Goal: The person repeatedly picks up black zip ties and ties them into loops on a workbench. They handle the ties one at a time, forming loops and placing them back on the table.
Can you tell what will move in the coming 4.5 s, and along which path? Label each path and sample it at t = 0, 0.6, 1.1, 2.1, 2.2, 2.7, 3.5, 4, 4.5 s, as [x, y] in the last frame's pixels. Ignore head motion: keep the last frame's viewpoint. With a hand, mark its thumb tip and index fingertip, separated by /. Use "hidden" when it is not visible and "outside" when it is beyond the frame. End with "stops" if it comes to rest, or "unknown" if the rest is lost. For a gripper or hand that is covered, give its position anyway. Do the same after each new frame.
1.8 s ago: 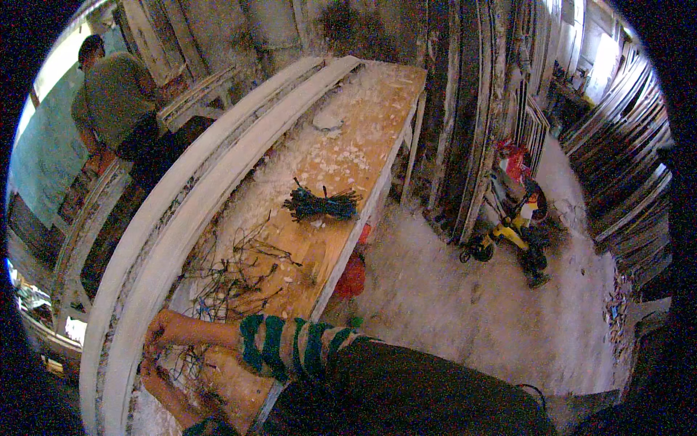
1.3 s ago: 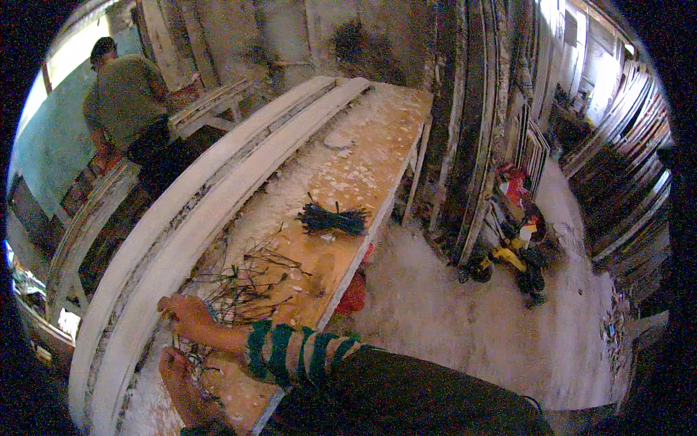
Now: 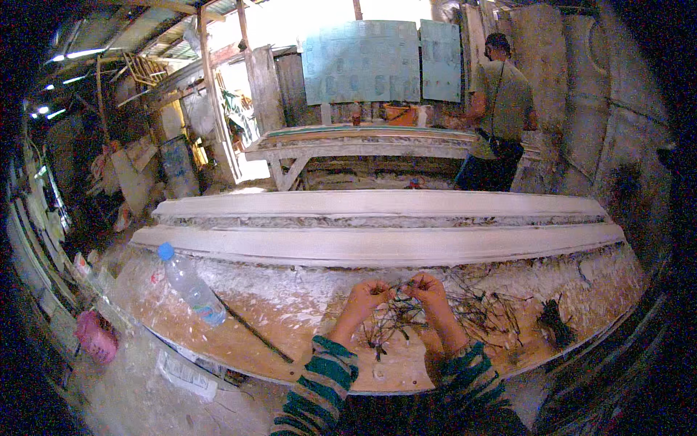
thin short black tie: [399, 287] [396, 282] [378, 291] [382, 288] [376, 290] [401, 289] [375, 294] [417, 297] [393, 282]
left hand: [393, 292]/[388, 293] [384, 287]/[381, 292] [372, 281]/[367, 280] [366, 279]/[364, 281] [367, 278]/[364, 281] [397, 296]/[394, 298] [371, 281]/[369, 280] [413, 312]/[412, 313] [379, 280]/[373, 281]
right hand: [405, 290]/[412, 290] [414, 281]/[417, 276] [391, 306]/[388, 304] [395, 298]/[394, 299] [391, 301]/[387, 303] [405, 286]/[412, 287] [385, 312]/[381, 308] [418, 281]/[421, 279] [409, 287]/[409, 281]

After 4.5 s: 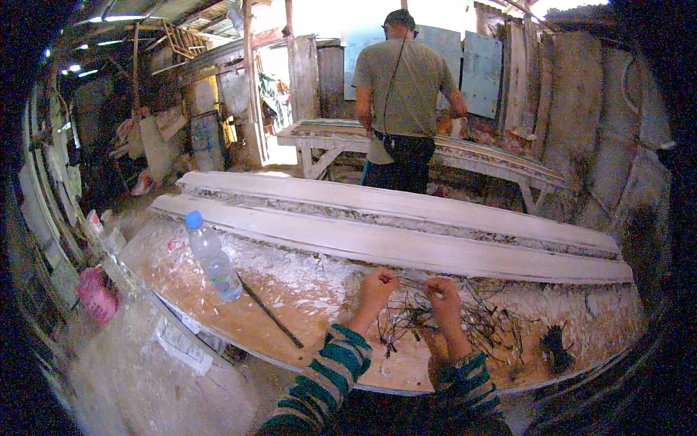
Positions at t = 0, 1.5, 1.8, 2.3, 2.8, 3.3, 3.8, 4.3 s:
thin short black tie: [412, 283] [434, 298] [434, 297] [398, 287] [407, 288] [431, 297] [434, 303] [404, 282]
left hand: [399, 280]/[392, 280] [430, 321]/[427, 323] [426, 308]/[420, 310] [397, 270]/[390, 272] [406, 279]/[400, 280] [428, 315]/[425, 313] [431, 317]/[427, 318] [391, 269]/[389, 274]
right hand: [426, 291]/[427, 285] [437, 283]/[437, 279] [443, 281]/[442, 278] [405, 308]/[404, 303] [415, 303]/[416, 300] [436, 289]/[441, 282] [435, 284]/[437, 277] [419, 294]/[422, 296]

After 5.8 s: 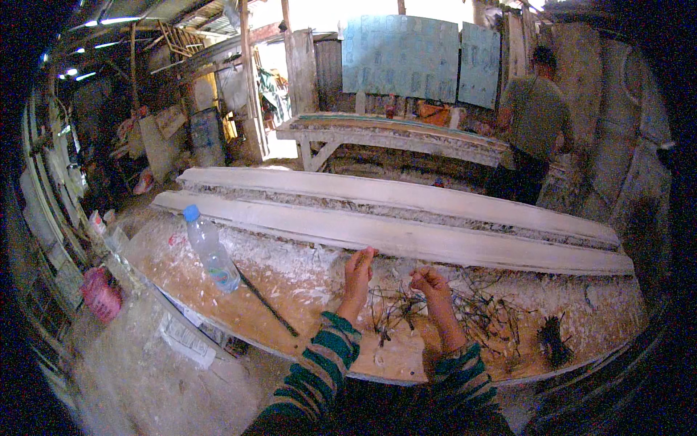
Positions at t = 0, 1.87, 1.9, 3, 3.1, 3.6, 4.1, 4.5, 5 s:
long flat black strip: [265, 302] [270, 304] [270, 303] [434, 271] [431, 271] [414, 276] stops
left hand: [370, 249]/[377, 254] [267, 305]/[270, 301] [268, 305]/[270, 301] [436, 286]/[435, 274] [424, 277]/[421, 267] [412, 270]/[413, 274] stops
right hand: [416, 275]/[415, 277] [424, 267]/[421, 266] [424, 267]/[420, 267] [444, 265]/[440, 264] [438, 268]/[437, 268] [417, 277]/[419, 279] [419, 277]/[422, 281] [418, 276]/[421, 276] [413, 280]/[416, 272]

